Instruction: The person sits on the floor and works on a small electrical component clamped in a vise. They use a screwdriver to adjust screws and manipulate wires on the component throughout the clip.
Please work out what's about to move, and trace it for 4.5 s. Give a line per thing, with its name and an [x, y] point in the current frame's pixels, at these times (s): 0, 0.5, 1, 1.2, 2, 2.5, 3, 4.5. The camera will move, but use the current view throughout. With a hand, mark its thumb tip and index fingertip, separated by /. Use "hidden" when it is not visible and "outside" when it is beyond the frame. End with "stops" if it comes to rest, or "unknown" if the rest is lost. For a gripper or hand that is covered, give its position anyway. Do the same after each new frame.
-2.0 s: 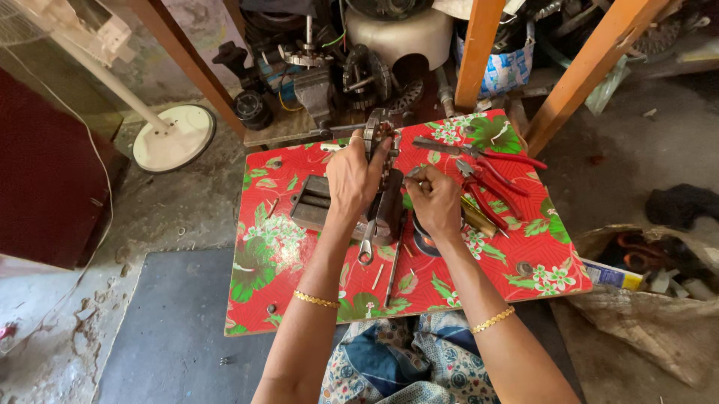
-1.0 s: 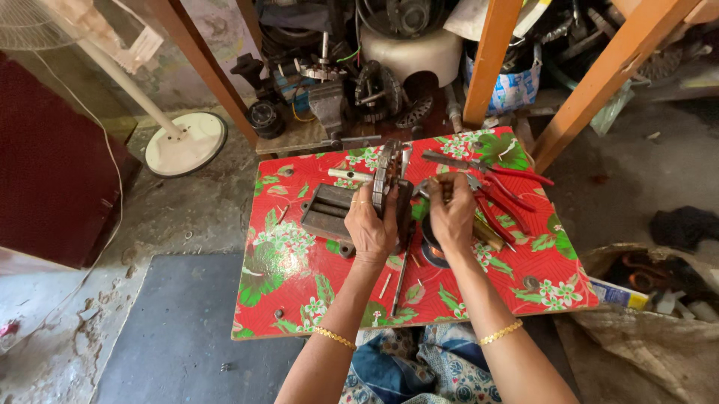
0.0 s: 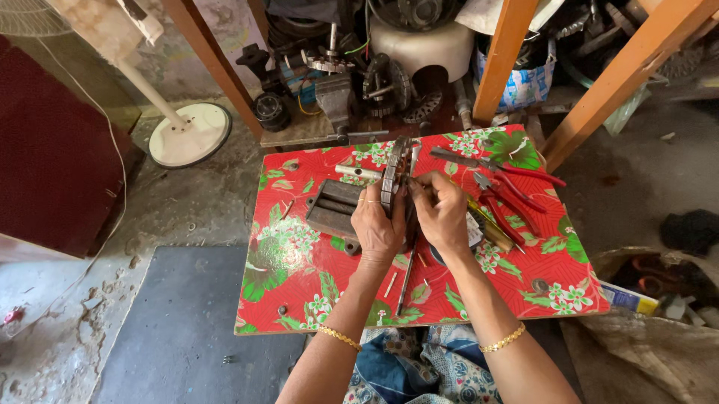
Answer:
left hand: [398, 191]/[385, 178] [399, 196]/[405, 175] [404, 202]/[411, 185] [405, 202]/[409, 190] [406, 202]/[411, 187] [404, 196]/[408, 187] [403, 212]/[404, 199] [347, 185]/[347, 192]
right hand: [412, 183]/[414, 190] [413, 210]/[412, 213] [418, 204]/[418, 212] [418, 204]/[417, 211] [424, 222]/[434, 187] [386, 387]/[399, 354] [414, 224]/[407, 178] [410, 195]/[404, 188]

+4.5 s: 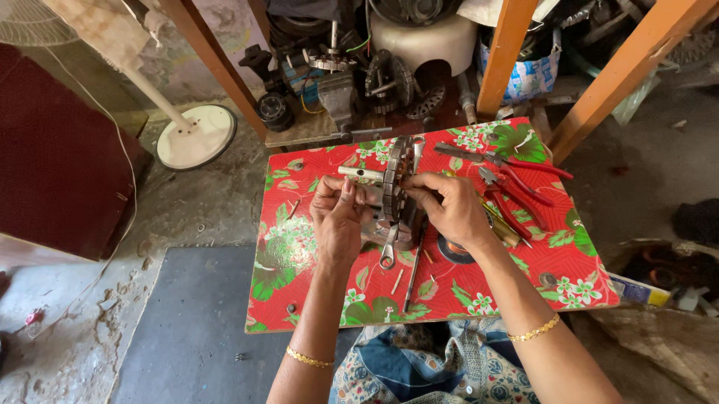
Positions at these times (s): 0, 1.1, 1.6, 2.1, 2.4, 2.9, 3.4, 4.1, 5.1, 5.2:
thin copper wire strand: [402, 186] [441, 177] [451, 208] [439, 216] [432, 212] [403, 203] [406, 188] [433, 186] [398, 199] [396, 195]
left hand: [348, 182]/[348, 189] [378, 176]/[376, 170] [435, 224]/[444, 196] [434, 219]/[433, 216] [427, 219]/[426, 214] [396, 208]/[396, 208] [377, 175]/[376, 177] [360, 177]/[354, 171] [392, 205]/[398, 206] [387, 199]/[391, 200]
right hand: [412, 192]/[407, 184] [500, 156]/[473, 176] [463, 215]/[461, 215] [521, 222]/[531, 166] [437, 230]/[417, 194] [412, 215]/[408, 194] [412, 193]/[411, 188] [458, 192]/[457, 192] [409, 205]/[404, 196] [409, 202]/[406, 192]

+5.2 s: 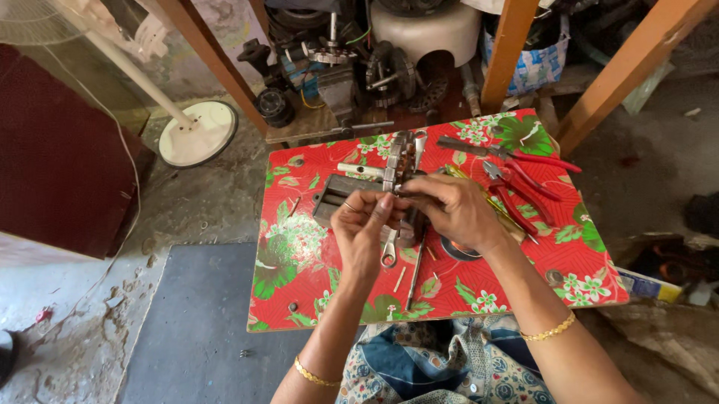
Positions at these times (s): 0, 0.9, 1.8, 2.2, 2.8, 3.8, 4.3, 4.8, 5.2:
thin copper wire strand: [397, 194] [399, 193] [459, 203] [439, 209] [399, 197] [415, 189] [430, 203] [434, 227] [425, 206]
left hand: [387, 198]/[392, 199] [370, 174]/[371, 178] [421, 201]/[420, 186] [441, 224]/[439, 219] [378, 180]/[386, 184] [385, 175]/[383, 182] [381, 181]/[375, 173] [429, 238]/[437, 208] [418, 218]/[413, 216]
right hand: [410, 201]/[407, 191] [416, 192]/[413, 190] [488, 214]/[502, 222] [441, 200]/[442, 202] [406, 205]/[405, 195] [424, 193]/[430, 198] [447, 209]/[449, 210] [443, 250]/[443, 248] [435, 203]/[436, 195]

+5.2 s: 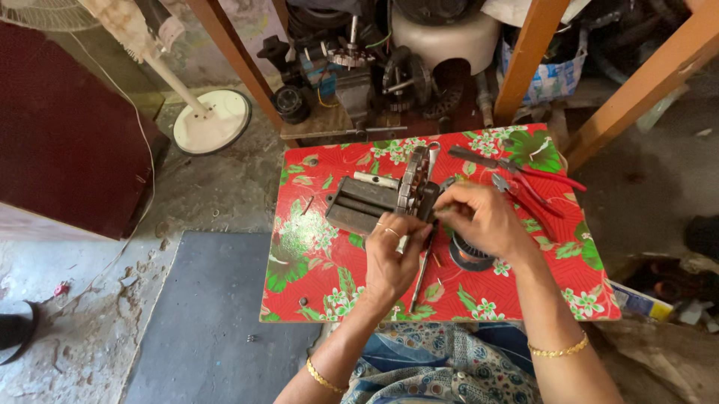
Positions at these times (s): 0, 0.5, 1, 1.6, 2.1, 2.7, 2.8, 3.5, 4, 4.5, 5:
thin copper wire strand: [433, 218] [443, 210] [453, 192] [407, 201] [400, 207] [418, 200] [428, 194] [440, 199] [435, 182] [425, 190] [431, 229]
left hand: [426, 229]/[421, 227] [421, 226]/[415, 225] [423, 225]/[417, 225] [379, 197]/[379, 202] [385, 198]/[385, 203] [369, 177]/[368, 183] [377, 182]/[374, 187] [387, 185]/[387, 189] [389, 184]/[387, 177] [388, 185]/[386, 177] [424, 236]/[428, 216]
right hand: [442, 215]/[443, 208] [471, 197]/[473, 195] [485, 162]/[480, 141] [422, 214]/[418, 192] [411, 215]/[414, 205] [425, 206]/[428, 203] [439, 198]/[441, 198] [471, 209]/[472, 210] [476, 171]/[493, 166] [434, 193]/[437, 200] [441, 232]/[442, 230]

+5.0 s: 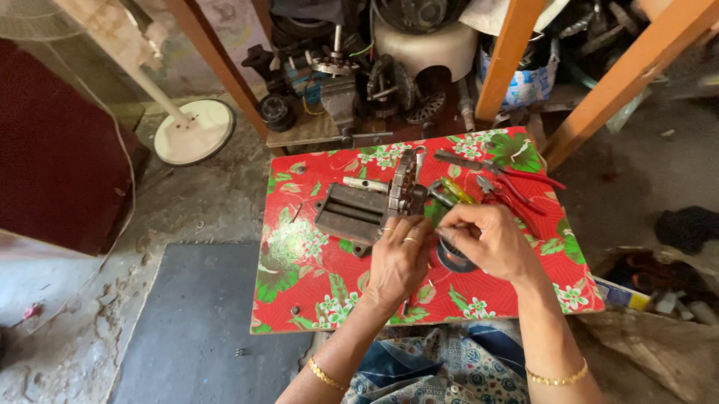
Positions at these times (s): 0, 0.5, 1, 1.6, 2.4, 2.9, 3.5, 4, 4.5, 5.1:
thin copper wire strand: [435, 229] [408, 209] [413, 200] [437, 195] [413, 214] [407, 204] [408, 191] [436, 203] [446, 226] [409, 204]
left hand: [428, 236]/[432, 216] [403, 217]/[407, 218] [381, 189]/[383, 192] [382, 182]/[379, 179] [417, 225]/[417, 224] [391, 196]/[391, 200] [389, 187]/[387, 191] [373, 188]/[370, 187] [437, 233]/[438, 225] [394, 201]/[396, 203]
right hand: [445, 232]/[445, 229] [417, 217]/[413, 203] [420, 203]/[423, 203] [450, 200]/[455, 204] [424, 218]/[412, 206] [416, 210]/[417, 202] [422, 192]/[425, 194] [453, 210]/[455, 211] [455, 230]/[456, 224] [419, 211]/[419, 203]

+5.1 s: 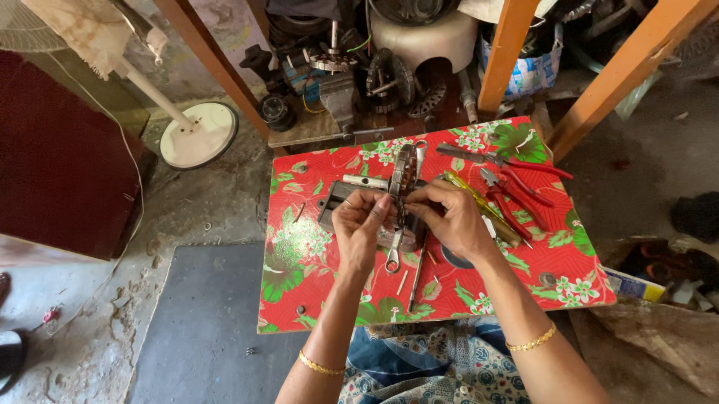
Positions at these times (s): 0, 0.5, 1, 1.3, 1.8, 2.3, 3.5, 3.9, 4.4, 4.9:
dark metal vise: [336, 203] [336, 203] [336, 203] [336, 203] [336, 203] [336, 203] [363, 201] [362, 204] [360, 209] [361, 211]
thin copper wire strand: [400, 202] [400, 202] [401, 199] [404, 195] [417, 182] [435, 204] [425, 183] [423, 180] [434, 173] [443, 180]
left hand: [385, 199]/[387, 202] [382, 198]/[382, 200] [383, 182]/[383, 184] [381, 182]/[381, 184] [387, 176]/[386, 179] [375, 194]/[382, 196] [423, 232]/[397, 208] [419, 225]/[400, 212] [426, 224]/[396, 209] [425, 223]/[396, 210]
right hand: [411, 209]/[411, 200] [411, 211]/[410, 202] [408, 206]/[408, 199] [413, 201]/[414, 198] [425, 188]/[428, 194] [446, 206]/[444, 205] [428, 187]/[426, 179] [427, 187]/[424, 178] [440, 177]/[435, 169] [464, 182]/[456, 180]

